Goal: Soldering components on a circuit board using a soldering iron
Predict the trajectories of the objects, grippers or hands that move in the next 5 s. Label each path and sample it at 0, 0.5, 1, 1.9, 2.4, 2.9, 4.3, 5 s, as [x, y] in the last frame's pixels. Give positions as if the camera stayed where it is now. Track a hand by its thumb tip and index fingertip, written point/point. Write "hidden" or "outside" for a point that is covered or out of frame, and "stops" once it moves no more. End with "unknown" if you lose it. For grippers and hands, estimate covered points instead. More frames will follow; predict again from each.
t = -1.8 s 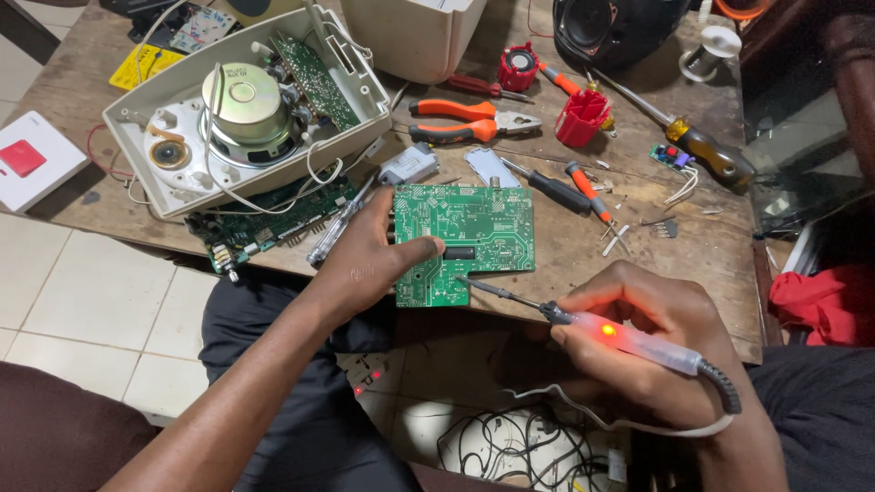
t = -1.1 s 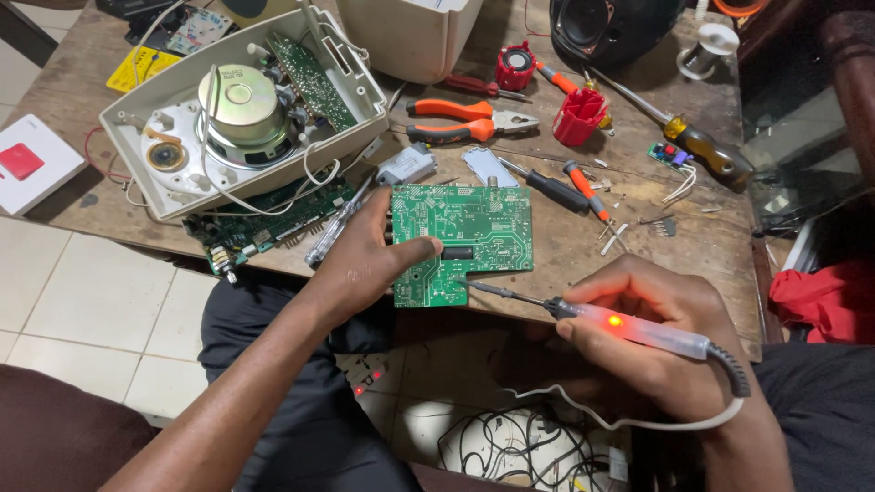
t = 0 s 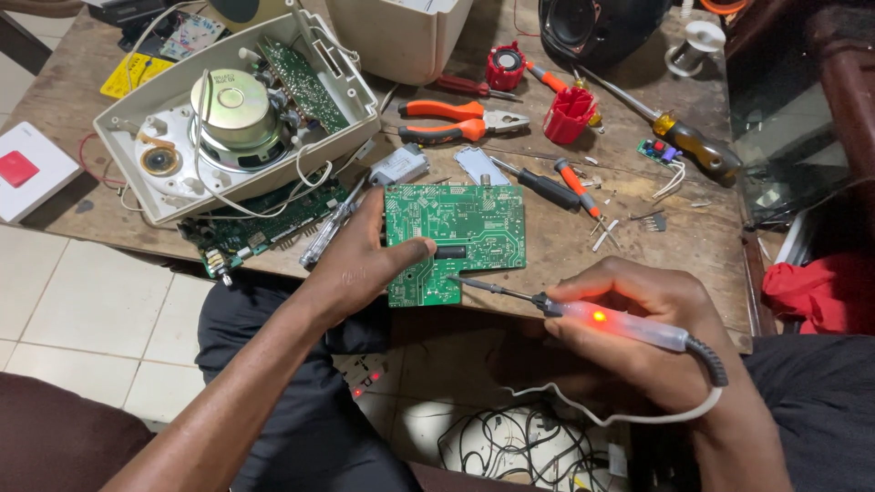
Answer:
green notched circuit board: [454, 238] [453, 238] [452, 238] [452, 236] [455, 198] [451, 232] stops
soldering iron with translucent handle: [585, 312] [594, 310] [608, 295] [612, 271] [714, 246] [618, 283] [607, 295] [605, 297]
left hand: [429, 241]/[419, 179] [430, 239]/[419, 183] [429, 242]/[416, 193] [433, 239]/[418, 185] [430, 219]/[422, 195] [428, 226]/[410, 207] [430, 228]/[411, 198] [429, 228]/[411, 199]
right hand: [559, 331]/[554, 302] [560, 325]/[564, 304] [575, 305]/[583, 283] [599, 261]/[603, 262] [729, 231]/[724, 237] [585, 283]/[584, 262] [575, 309]/[580, 284] [574, 314]/[572, 295]

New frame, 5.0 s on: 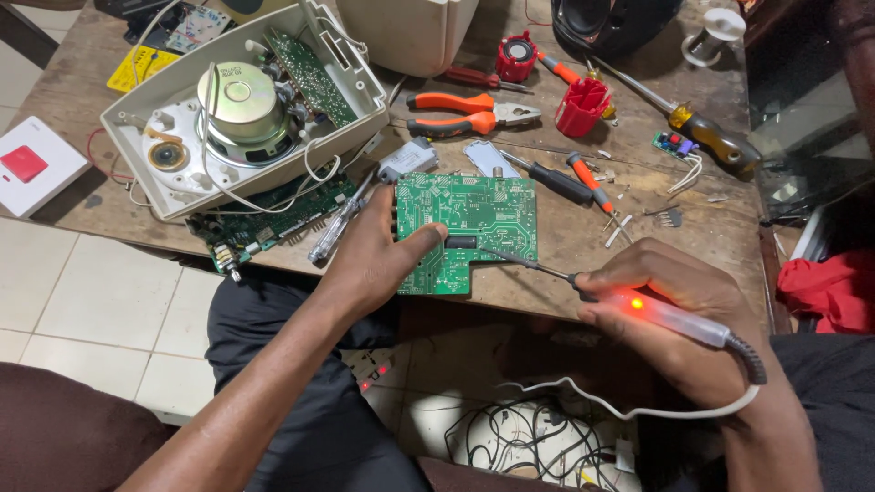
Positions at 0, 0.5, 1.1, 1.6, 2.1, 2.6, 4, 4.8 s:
soldering iron with translucent handle: [619, 297] [618, 294] [608, 312] [614, 291] [615, 288] [620, 278] [619, 281] [618, 285]
right hand: [587, 314]/[585, 294] [583, 312]/[583, 296] [585, 327]/[556, 316] [588, 293]/[572, 274] [586, 290]/[574, 264] [600, 266]/[586, 249] [600, 267]/[585, 252] [592, 297]/[576, 265]

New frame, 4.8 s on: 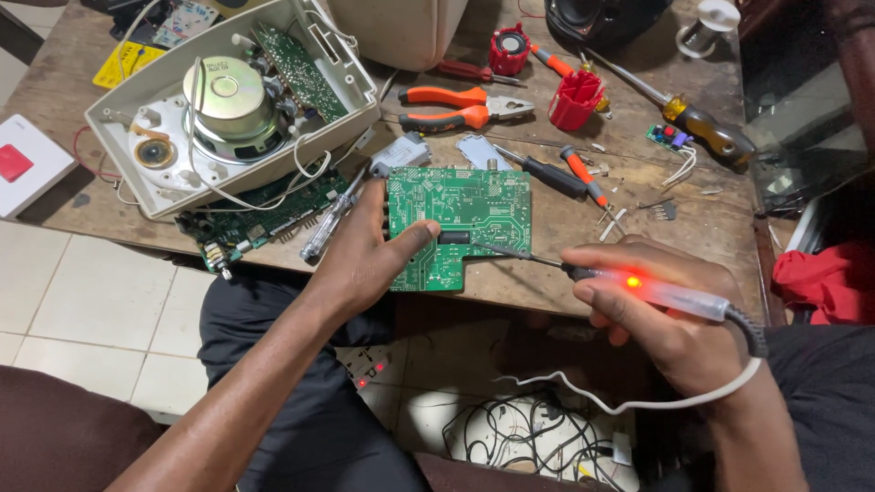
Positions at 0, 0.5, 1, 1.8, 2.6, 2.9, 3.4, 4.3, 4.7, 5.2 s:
soldering iron with translucent handle: [612, 279] [617, 271] [621, 267] [611, 274] [610, 290] [595, 298] [556, 315] [623, 285] [631, 277] [629, 277]
left hand: [430, 222]/[414, 181] [433, 220]/[416, 180] [432, 223]/[414, 175] [435, 222]/[416, 179] [433, 219]/[414, 203] [432, 220]/[410, 204] [444, 227]/[419, 214] [441, 226]/[423, 204] [442, 226]/[424, 201] [442, 227]/[423, 196]
right hand: [586, 290]/[570, 259] [590, 282]/[574, 257] [593, 272]/[575, 249] [575, 289]/[567, 261] [575, 302]/[565, 277] [555, 300]/[547, 279] [526, 309]/[515, 294] [599, 262]/[610, 273] [609, 258]/[619, 265] [605, 268]/[617, 266]

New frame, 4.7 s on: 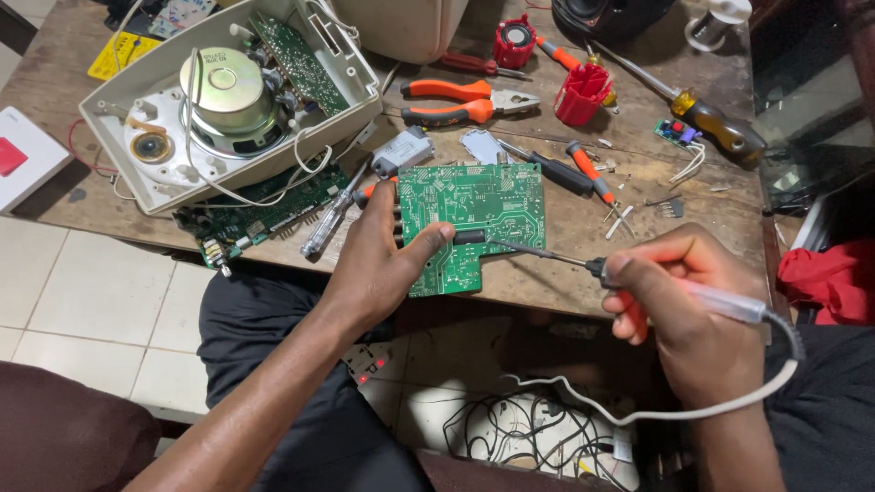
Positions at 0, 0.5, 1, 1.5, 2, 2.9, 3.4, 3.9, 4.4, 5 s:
soldering iron with translucent handle: [638, 279] [637, 279] [630, 299] [641, 278] [639, 282] [620, 299] [629, 275] [599, 313] [596, 312] [603, 302]
left hand: [446, 226]/[427, 199] [446, 226]/[425, 194] [445, 227]/[424, 191] [446, 226]/[426, 190] [444, 225]/[425, 189] [446, 223]/[420, 182] [441, 224]/[427, 191] [438, 220]/[418, 198] [439, 221]/[419, 192] [442, 219]/[420, 199]
right hand: [616, 259]/[627, 266] [612, 269]/[625, 268] [595, 296]/[607, 288] [632, 243]/[632, 265] [632, 249]/[633, 267] [596, 284]/[602, 288] [639, 239]/[624, 260] [569, 307]/[576, 296] [566, 307]/[569, 296] [613, 277]/[601, 290]

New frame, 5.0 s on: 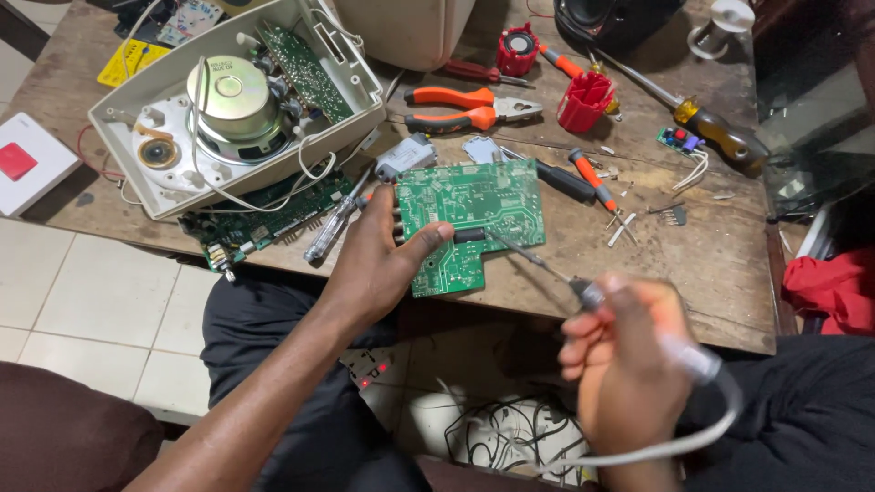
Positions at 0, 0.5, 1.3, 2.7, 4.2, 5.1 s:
soldering iron with translucent handle: [607, 309] [630, 298] [634, 293] [536, 347] [585, 314] [604, 304]
left hand: [446, 225]/[425, 205] [447, 226]/[429, 198] [451, 224]/[433, 189] [433, 212]/[423, 194] [434, 213]/[418, 196] [435, 213]/[424, 188]
right hand: [617, 284]/[605, 296] [643, 267]/[629, 283] [619, 282]/[626, 280] [507, 334]/[513, 332] [576, 300]/[585, 298] [574, 302]/[597, 281]

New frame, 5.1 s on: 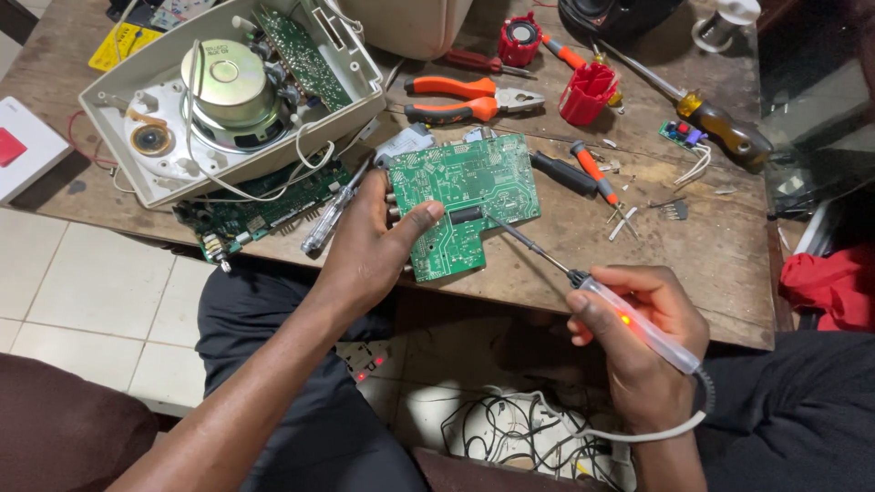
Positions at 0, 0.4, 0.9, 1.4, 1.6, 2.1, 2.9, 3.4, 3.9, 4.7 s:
green notched circuit board: [465, 201] [465, 201] [460, 200] [464, 202] [465, 202] [470, 210] [493, 210] stops
soldering iron with translucent handle: [604, 299] [602, 300] [620, 297] [607, 295] [608, 297] [620, 294] [647, 286] [718, 294] [669, 289] [671, 288]
left hand: [435, 205]/[424, 180] [435, 205]/[422, 182] [435, 206]/[424, 178] [436, 206]/[423, 179] [435, 206]/[425, 178] [440, 207]/[431, 178] [463, 221]/[441, 159] [470, 223]/[448, 168] [469, 219]/[450, 166] [470, 221]/[452, 185]
right hand: [574, 297]/[597, 276] [571, 299]/[595, 279] [595, 290]/[618, 270] [595, 288]/[603, 274] [599, 286]/[603, 275] [616, 282]/[613, 276] [640, 277]/[638, 270] [697, 290]/[702, 284] [652, 277]/[653, 270] [633, 286]/[649, 265]

